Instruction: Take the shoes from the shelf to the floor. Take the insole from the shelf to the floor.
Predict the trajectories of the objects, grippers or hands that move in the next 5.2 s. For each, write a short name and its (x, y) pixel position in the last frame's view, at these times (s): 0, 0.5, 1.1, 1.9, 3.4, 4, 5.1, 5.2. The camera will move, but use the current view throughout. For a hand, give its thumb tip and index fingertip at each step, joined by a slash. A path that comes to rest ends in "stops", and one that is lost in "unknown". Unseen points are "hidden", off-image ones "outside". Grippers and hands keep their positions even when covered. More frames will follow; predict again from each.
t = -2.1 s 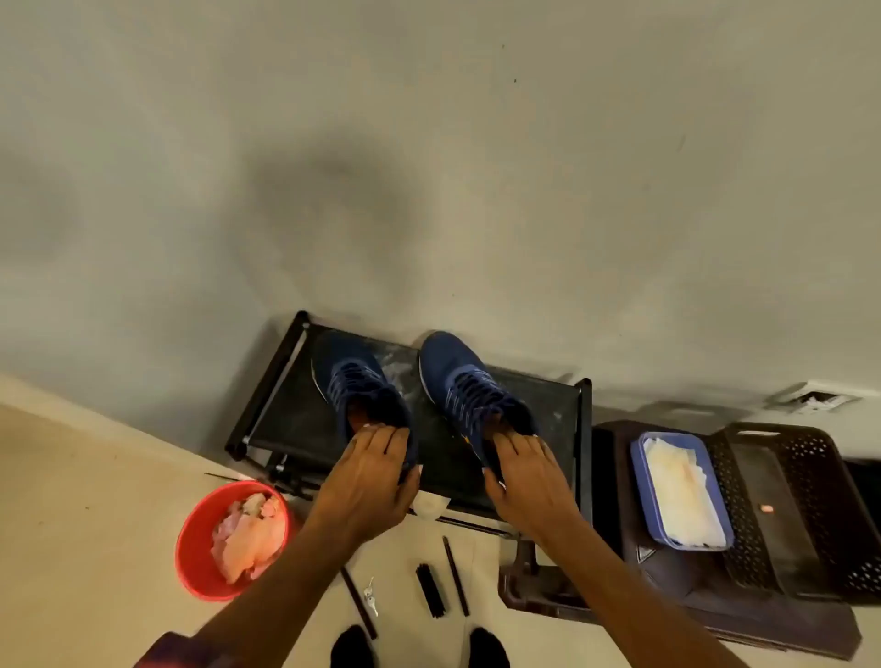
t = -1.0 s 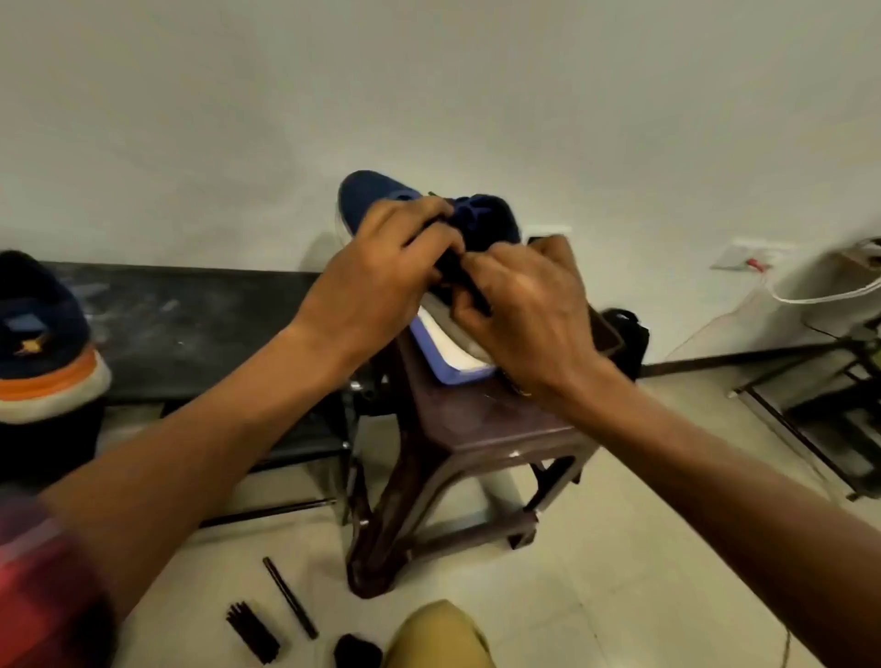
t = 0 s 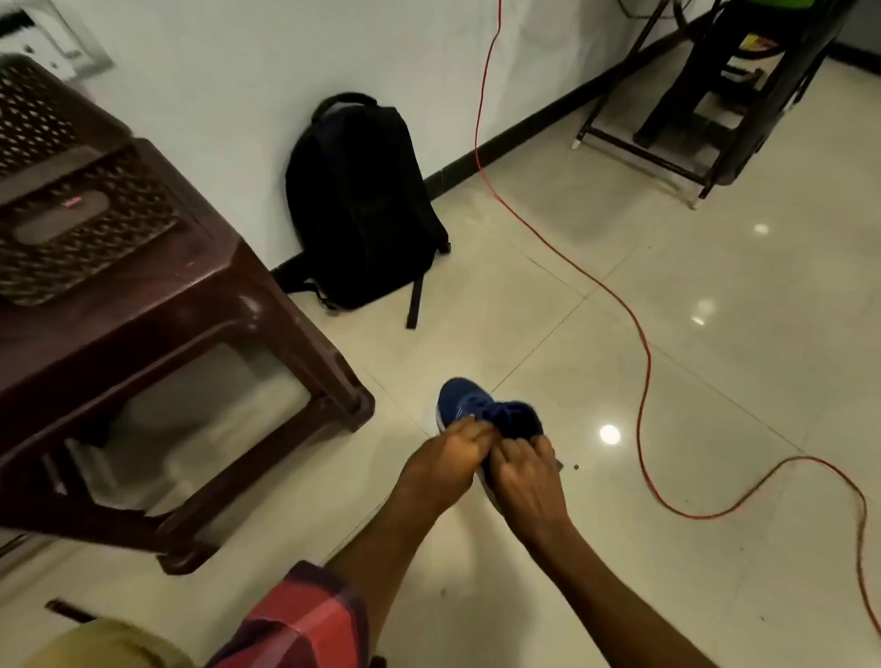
blue sneaker: (493, 427) (488, 487) hidden hidden (488, 491) (488, 491) hidden hidden
blue sneaker: outside outside outside outside (415, 433) (421, 488) hidden hidden
left hand: (466, 454)/(493, 428) (457, 553)/(484, 508) outside unknown
right hand: (503, 480)/(500, 470) (481, 582)/(480, 535) outside unknown

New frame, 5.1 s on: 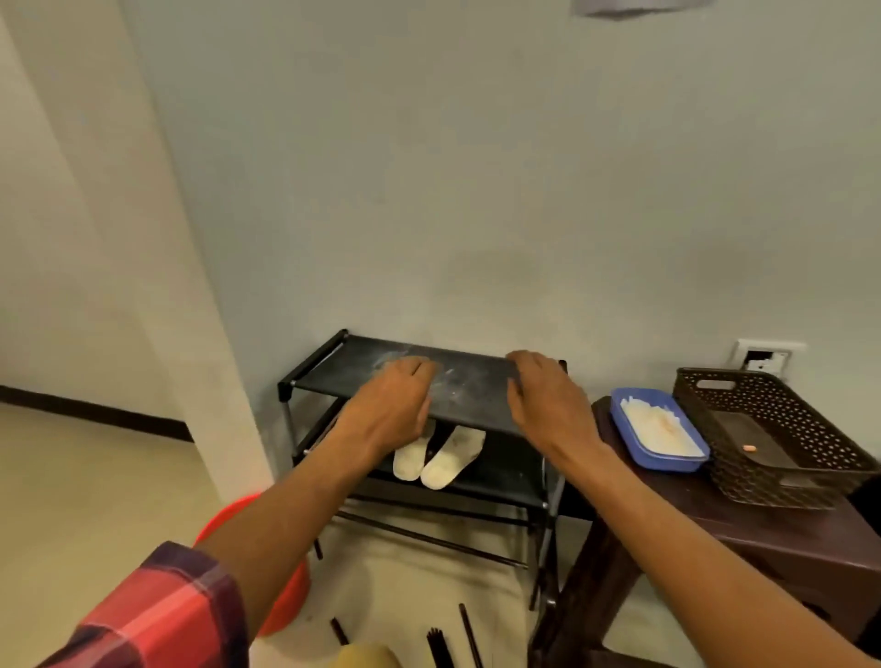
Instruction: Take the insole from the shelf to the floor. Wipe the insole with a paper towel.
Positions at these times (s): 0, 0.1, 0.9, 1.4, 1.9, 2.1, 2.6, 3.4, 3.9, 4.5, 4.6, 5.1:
worn white insole: (410, 455) (410, 455) (343, 475) outside outside outside outside stops
worn white insole: (456, 455) (456, 455) (404, 468) (108, 570) outside outside outside stops
white paper towel: (659, 427) (659, 427) (659, 427) (659, 427) (659, 427) (659, 427) (659, 427) (659, 427) (652, 427) (644, 426) (645, 427) (595, 348)
left hand: (427, 392)/(435, 364) (403, 424)/(407, 408) (321, 517)/(338, 493) outside outside outside outside (277, 483)/(274, 473) (541, 414)/(537, 411) (627, 420)/(623, 424) (624, 420)/(623, 424) (635, 335)/(620, 365)
right hand: (515, 380)/(512, 356) (474, 426)/(471, 408) (401, 534)/(385, 507) (105, 635)/(85, 642) outside outside outside (337, 438)/(339, 433) (586, 386)/(583, 386) (669, 433)/(670, 420) (674, 430)/(673, 418) (631, 353)/(631, 353)

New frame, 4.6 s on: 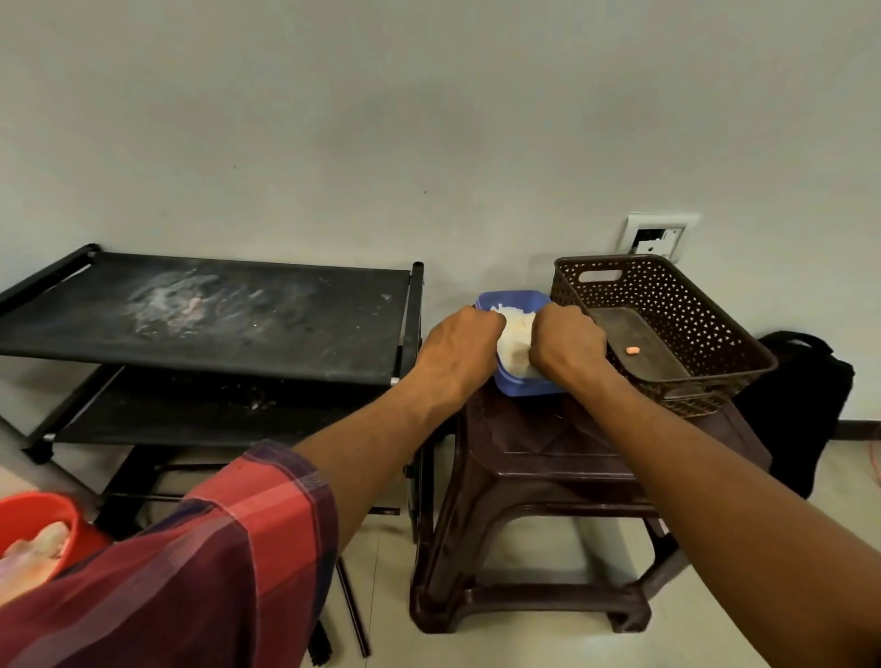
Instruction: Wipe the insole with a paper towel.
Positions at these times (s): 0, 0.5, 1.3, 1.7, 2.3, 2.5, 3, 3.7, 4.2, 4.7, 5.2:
white paper towel: (516, 339) (410, 224) hidden outside outside outside hidden hidden hidden hidden hidden
left hand: (485, 336)/(484, 342) (480, 204)/(467, 258) unknown
right hand: (549, 340)/(550, 324) (475, 236)/(478, 236) unknown

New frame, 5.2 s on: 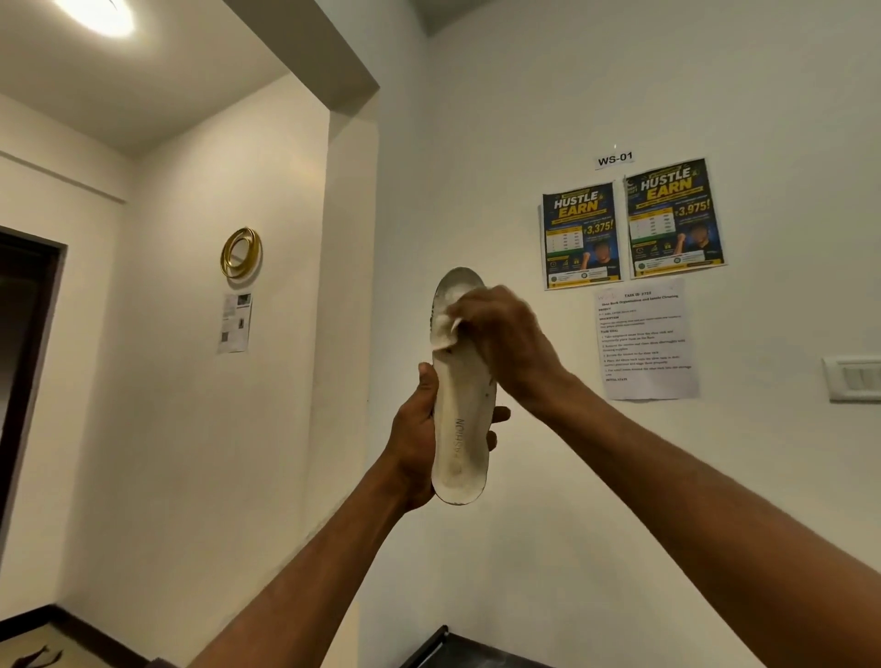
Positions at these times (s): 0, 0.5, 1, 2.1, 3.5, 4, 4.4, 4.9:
worn white insole: (463, 387) (461, 366) (452, 365) (448, 355) (455, 361) (448, 362) (436, 362) (438, 360)
white paper towel: (446, 328) (446, 299) (453, 329) (441, 367) (469, 393) (467, 421) (471, 425) (468, 430)
left hand: (428, 366)/(483, 381) (428, 347)/(480, 359) (425, 346)/(464, 349) (423, 348)/(459, 345) (426, 356)/(464, 357) (423, 356)/(460, 361) (413, 356)/(454, 359) (414, 354)/(455, 359)
right hand: (467, 330)/(457, 319) (456, 296)/(448, 287) (459, 339)/(454, 324) (449, 375)/(439, 364) (471, 390)/(462, 382) (470, 427)/(459, 413) (471, 434)/(464, 420) (472, 442)/(466, 427)

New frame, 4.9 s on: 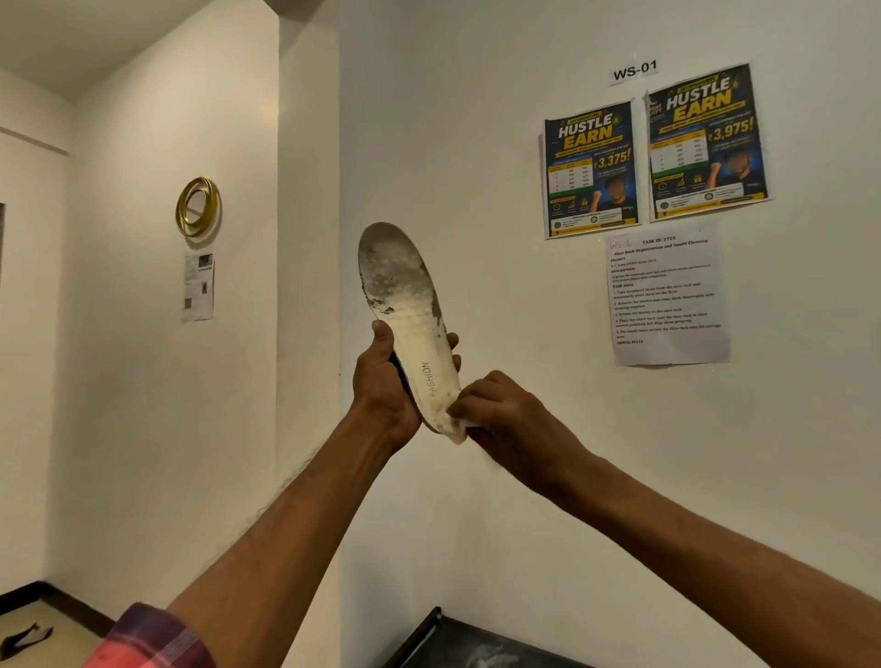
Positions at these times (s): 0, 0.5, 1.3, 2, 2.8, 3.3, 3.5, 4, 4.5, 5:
worn white insole: (413, 329) (419, 327) (460, 340) (474, 359) (472, 380) (460, 370) (458, 364) (455, 356) (437, 345) (418, 338)
white paper towel: (453, 423) (462, 401) (458, 362) (471, 306) (443, 300) (428, 331) (437, 335) (436, 345) (424, 386) (419, 406)
left hand: (379, 322)/(436, 326) (385, 320)/(440, 324) (426, 336)/(471, 334) (443, 331)/(483, 328) (445, 344)/(488, 343) (433, 342)/(476, 344) (430, 340)/(471, 338) (424, 338)/(464, 333) (407, 334)/(454, 338) (387, 323)/(441, 328)
right hand: (458, 439)/(450, 420) (464, 410)/(461, 393) (470, 364)/(460, 353) (482, 307)/(475, 296) (458, 295)/(446, 289) (440, 330)/(422, 320) (438, 338)/(424, 325) (437, 351)/(431, 336) (427, 385)/(417, 380) (428, 418)/(417, 403)

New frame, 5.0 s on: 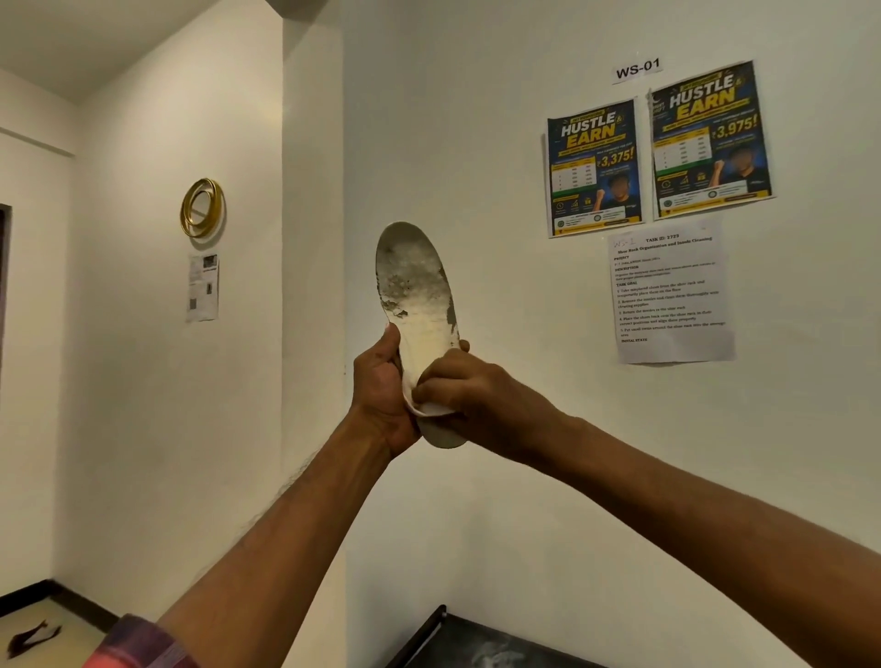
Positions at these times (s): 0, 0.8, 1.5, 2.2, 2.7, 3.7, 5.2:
worn white insole: (423, 335) (415, 334) (429, 331) (473, 331) (494, 360) (500, 395) (473, 358)
white paper towel: (424, 402) (450, 426) (460, 440) (483, 347) (495, 322) (488, 290) (451, 379)
left hand: (393, 321)/(445, 325) (384, 323)/(441, 326) (392, 321)/(449, 326) (438, 320)/(484, 316) (465, 331)/(511, 335) (474, 356)/(525, 370) (446, 346)/(485, 347)
right hand: (434, 414)/(423, 399) (460, 433)/(450, 417) (475, 440)/(466, 437) (500, 368)/(492, 344) (512, 339)/(501, 319) (499, 291)/(489, 282) (458, 395)/(451, 385)

